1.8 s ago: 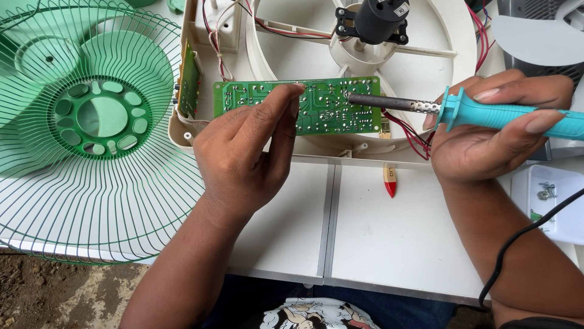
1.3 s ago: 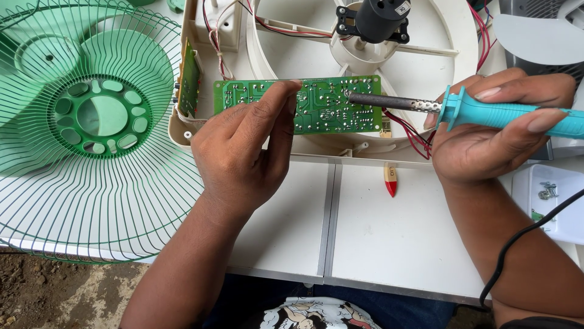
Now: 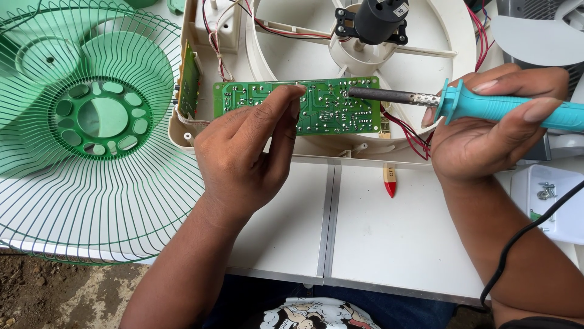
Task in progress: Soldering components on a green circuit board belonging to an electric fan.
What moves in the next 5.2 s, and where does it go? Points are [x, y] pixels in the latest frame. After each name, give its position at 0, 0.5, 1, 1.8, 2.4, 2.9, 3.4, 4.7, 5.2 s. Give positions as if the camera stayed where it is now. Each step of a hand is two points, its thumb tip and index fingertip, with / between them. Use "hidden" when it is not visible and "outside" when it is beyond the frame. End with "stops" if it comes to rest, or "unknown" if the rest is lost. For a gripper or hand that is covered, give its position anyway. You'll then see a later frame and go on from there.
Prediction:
turquoise soldering iron: [484, 107] [482, 109] [482, 111] [481, 110] [476, 113] [489, 111] [473, 119] [497, 109] [504, 111]
left hand: [290, 106]/[296, 92] [297, 115]/[308, 101] [298, 119]/[306, 110] [303, 126]/[312, 119] [300, 124]/[310, 117] [300, 123]/[310, 117] [300, 122]/[309, 116] [300, 120]/[309, 106] [299, 118]/[308, 105]
right hand: [544, 106]/[493, 88] [541, 107]/[493, 90] [535, 111]/[491, 94] [538, 111]/[490, 95] [535, 111]/[488, 95] [550, 112]/[500, 92] [530, 123]/[483, 100] [574, 105]/[510, 90] [580, 105]/[513, 95]

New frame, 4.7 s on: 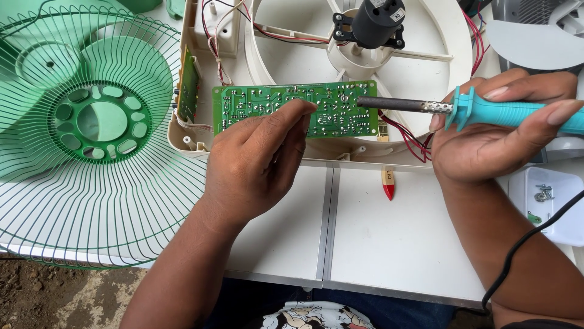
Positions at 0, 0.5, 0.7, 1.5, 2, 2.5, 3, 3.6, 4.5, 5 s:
left hand: [298, 124]/[307, 110] [297, 122]/[307, 109] [298, 122]/[307, 108] [296, 122]/[306, 107] [297, 123]/[307, 108] [296, 122]/[306, 108] [298, 122]/[307, 107] [297, 123]/[307, 108] [276, 106]/[283, 96] [277, 109]/[286, 96]
right hand: [567, 108]/[505, 93] [574, 109]/[508, 98] [574, 111]/[507, 100] [573, 116]/[507, 100] [569, 108]/[499, 96] [565, 108]/[494, 97] [560, 107]/[490, 97] [543, 97]/[489, 98] [568, 105]/[506, 98] [565, 107]/[504, 94]

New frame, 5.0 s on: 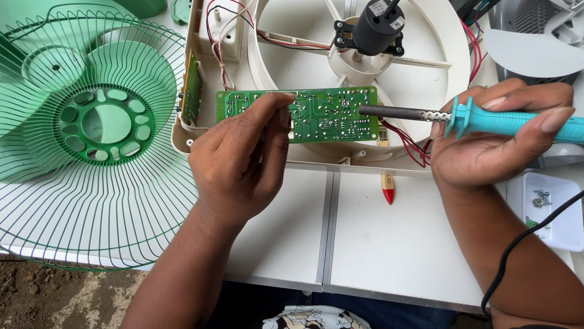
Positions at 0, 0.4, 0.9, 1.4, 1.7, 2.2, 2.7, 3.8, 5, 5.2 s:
turquoise soldering iron: [491, 122] [485, 127] [482, 127] [479, 127] [478, 130] [478, 130] [477, 130] [465, 129] stops
left hand: [280, 113]/[289, 101] [290, 123]/[298, 111] [288, 121]/[296, 109] [283, 120]/[291, 108] [284, 119]/[291, 107] [286, 119]/[293, 109] [285, 123]/[295, 111] [289, 122]/[297, 111] [286, 119]/[293, 110] [278, 115]/[288, 107]
right hand: [559, 114]/[501, 101] [553, 123]/[493, 107] [543, 122]/[488, 107] [540, 123]/[488, 107] [537, 129]/[489, 113] [538, 130]/[490, 112] [537, 131]/[492, 112] [518, 131]/[475, 110] [512, 124]/[471, 112] [511, 127]/[469, 114]

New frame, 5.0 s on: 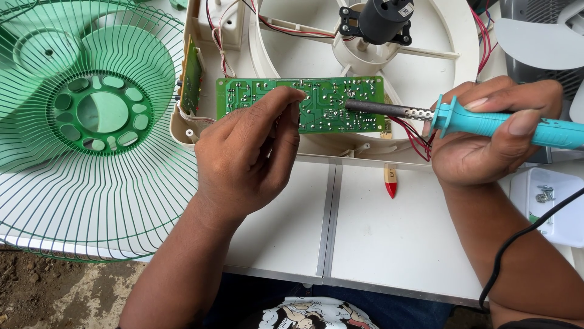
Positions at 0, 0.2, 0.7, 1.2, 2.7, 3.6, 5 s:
turquoise soldering iron: [475, 122] [474, 122] [485, 118] [488, 115] [490, 119] [490, 116] [488, 112]
left hand: [290, 109]/[298, 99] [282, 104]/[293, 96] [284, 105]/[292, 94] [280, 100]/[289, 90] [288, 104]/[297, 92] [290, 105]/[297, 90] [297, 102]/[304, 82]
right hand: [528, 117]/[483, 104] [527, 120]/[481, 106] [542, 121]/[498, 101] [544, 117]/[502, 99] [546, 123]/[498, 101] [552, 117]/[504, 96] [544, 111]/[500, 95]

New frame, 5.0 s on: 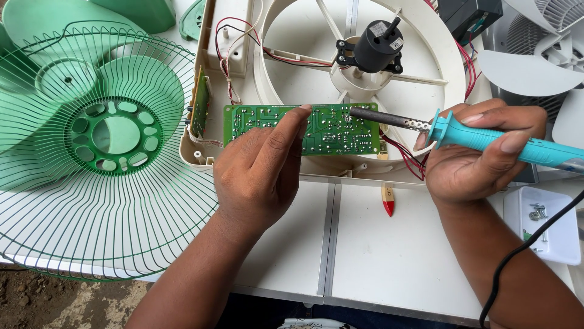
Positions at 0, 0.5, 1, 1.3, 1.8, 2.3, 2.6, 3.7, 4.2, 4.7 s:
right hand: [520, 136]/[482, 121] [516, 138]/[480, 121] [518, 137]/[482, 120] [518, 139]/[482, 122] [508, 141]/[474, 122] [502, 140]/[473, 126] [508, 143]/[474, 126] [512, 142]/[477, 124] [506, 141]/[469, 127] [522, 139]/[483, 123]

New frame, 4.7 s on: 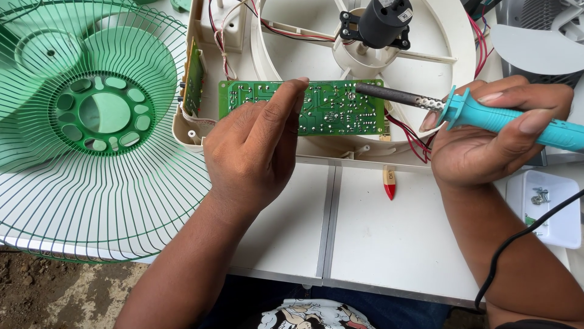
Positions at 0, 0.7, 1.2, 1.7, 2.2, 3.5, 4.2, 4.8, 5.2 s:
turquoise soldering iron: [484, 116] [480, 118] [475, 119] [473, 118] [479, 117] [469, 118] [467, 119] [475, 118] [478, 118]
left hand: [293, 98]/[299, 80] [295, 99]/[303, 82] [290, 101]/[301, 84] [291, 102]/[302, 85] [293, 102]/[302, 85] [290, 103]/[302, 85] [292, 101]/[301, 84] [287, 97]/[293, 78] [282, 91]/[287, 75]
right hand: [542, 117]/[498, 100] [535, 121]/[494, 102] [526, 121]/[488, 103] [523, 111]/[482, 101] [529, 120]/[491, 102] [512, 117]/[481, 101] [509, 120]/[477, 107] [522, 123]/[487, 103] [528, 121]/[491, 101]

